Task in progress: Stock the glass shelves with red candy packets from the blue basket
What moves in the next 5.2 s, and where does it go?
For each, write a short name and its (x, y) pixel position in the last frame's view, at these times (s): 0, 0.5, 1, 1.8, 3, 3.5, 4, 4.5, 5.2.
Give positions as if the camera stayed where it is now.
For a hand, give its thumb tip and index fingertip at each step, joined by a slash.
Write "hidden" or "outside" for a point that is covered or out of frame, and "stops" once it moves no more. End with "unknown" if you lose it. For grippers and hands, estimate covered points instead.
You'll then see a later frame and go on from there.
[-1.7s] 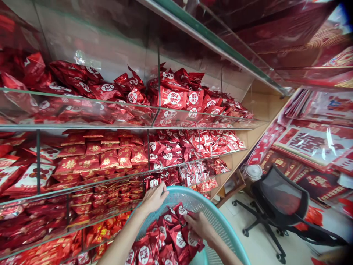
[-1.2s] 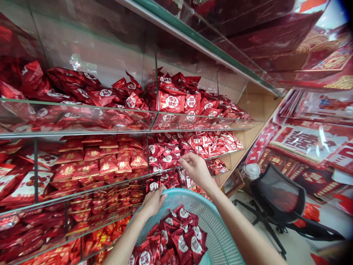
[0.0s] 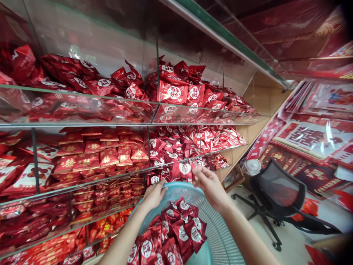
dark red candy packet with white round label: (184, 169) (201, 199) (195, 207) (191, 212) (191, 212) hidden hidden hidden hidden
right hand: (195, 170)/(195, 175) (207, 203)/(208, 199) (201, 209)/(202, 207) (199, 228)/(201, 231) (167, 220)/(172, 220) (185, 208)/(184, 202) (185, 211)/(184, 205) (185, 155)/(186, 156) (168, 155)/(177, 153)

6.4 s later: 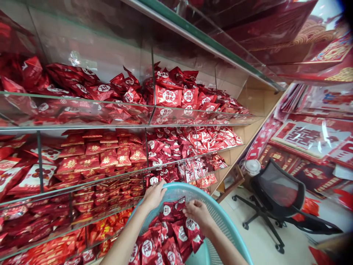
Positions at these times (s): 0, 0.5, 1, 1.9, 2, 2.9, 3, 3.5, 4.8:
blue plastic basket: (188, 233) (187, 228) (188, 226) (187, 234) (187, 234) (186, 236) (186, 236) (186, 236) (187, 222)
dark red candy packet with white round label: hidden (153, 146) (153, 146) (181, 204) (178, 204) (185, 196) (192, 207) (188, 213) (189, 211)
left hand: (166, 189)/(167, 187) (166, 189)/(167, 187) (165, 188)/(166, 187) (166, 189)/(167, 184) (167, 188)/(168, 188) (172, 195)/(168, 196) stops
right hand: (185, 201)/(190, 207) (185, 187)/(191, 196) (154, 144)/(158, 149) (184, 192)/(188, 198) (182, 193)/(185, 198) (190, 190)/(190, 194) (193, 197)/(196, 203) (190, 202)/(190, 206) (162, 124)/(162, 121)

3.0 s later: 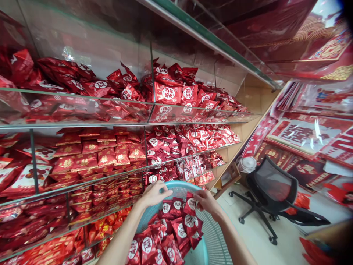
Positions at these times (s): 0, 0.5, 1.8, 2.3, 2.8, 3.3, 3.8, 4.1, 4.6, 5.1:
blue plastic basket: (185, 233) (185, 232) (186, 218) (186, 219) (186, 220) (187, 222) (186, 231) stops
dark red candy packet with white round label: (191, 204) (187, 210) (189, 208) stops
dark red candy packet with white round label: hidden hidden hidden hidden (177, 142) (178, 144) (187, 175) (177, 205) stops
left hand: (171, 192)/(167, 194) (171, 193)/(166, 194) (169, 193)/(165, 195) (169, 193)/(165, 194) (169, 193)/(165, 194) (168, 193)/(165, 194) (168, 192)/(166, 194) (169, 189)/(166, 194) (167, 184)/(166, 194) (167, 184)/(166, 195)
right hand: (192, 194)/(195, 200) (189, 199)/(189, 203) (160, 122)/(161, 119) (158, 136)/(159, 133) (176, 133)/(174, 133) (175, 143)/(178, 135) (188, 181)/(187, 167) (179, 208)/(177, 196) (165, 207)/(168, 197) (178, 151)/(177, 148)

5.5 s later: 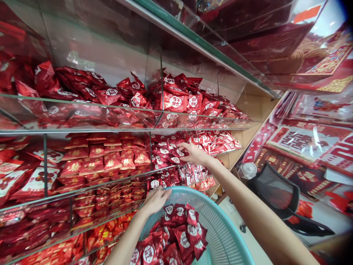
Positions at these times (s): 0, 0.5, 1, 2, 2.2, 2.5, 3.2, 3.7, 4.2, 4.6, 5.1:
dark red candy packet with white round label: (180, 152) (186, 146) (187, 193) (184, 207) (184, 207) (184, 207) hidden hidden hidden hidden hidden
dark red candy packet with white round label: hidden hidden hidden hidden (174, 160) (175, 161) (190, 187) (184, 208) (183, 207) (183, 207) hidden
dark red candy packet with white round label: hidden hidden hidden hidden hidden hidden hidden hidden hidden (165, 148) (186, 182)
right hand: (181, 158)/(177, 147) (181, 152)/(181, 138) (189, 200)/(185, 182) (173, 157)/(181, 156) (169, 162)/(178, 158) (172, 160)/(179, 157) (188, 188)/(194, 189) (185, 203)/(191, 201) (170, 158)/(168, 154) (161, 153)/(158, 151) (195, 185)/(189, 182)

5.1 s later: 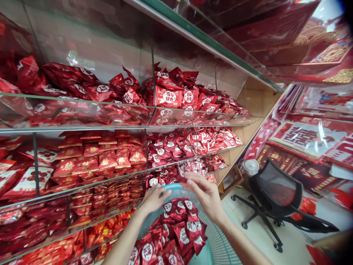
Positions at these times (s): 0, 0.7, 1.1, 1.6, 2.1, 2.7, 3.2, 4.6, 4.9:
blue plastic basket: (188, 235) (188, 236) (189, 236) (188, 232) (189, 227) (189, 230) (190, 237) (191, 233) (190, 234)
dark red candy packet with white round label: (183, 180) (180, 231) (178, 234) stops
right hand: (191, 183)/(185, 180) (194, 243)/(184, 244) (193, 244)/(184, 246) (173, 160)/(166, 157) (166, 148)/(152, 142) (165, 148)/(157, 135) (191, 218)/(187, 201) (184, 213)/(191, 212) (178, 150)/(183, 150)

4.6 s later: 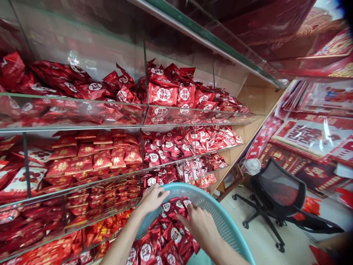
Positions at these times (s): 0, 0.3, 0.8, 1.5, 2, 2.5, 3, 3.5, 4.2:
blue plastic basket: (188, 234) (187, 234) (187, 236) (186, 240) (184, 247) (186, 248) (199, 246) (188, 239) (180, 235)
left hand: (169, 191)/(164, 199) (169, 191)/(164, 199) (168, 191)/(163, 198) (169, 191)/(164, 199) (167, 194)/(162, 200) (169, 197)/(165, 202) (177, 195)/(172, 187) (166, 194)/(164, 192) (162, 193)/(157, 190)
right hand: (181, 213)/(188, 212) (175, 150)/(179, 150) (161, 146)/(171, 137) (179, 170)/(185, 169) (178, 210)/(184, 210) (174, 238)/(173, 224) (183, 231)/(184, 221) (190, 203)/(191, 211) (184, 146)/(187, 140)

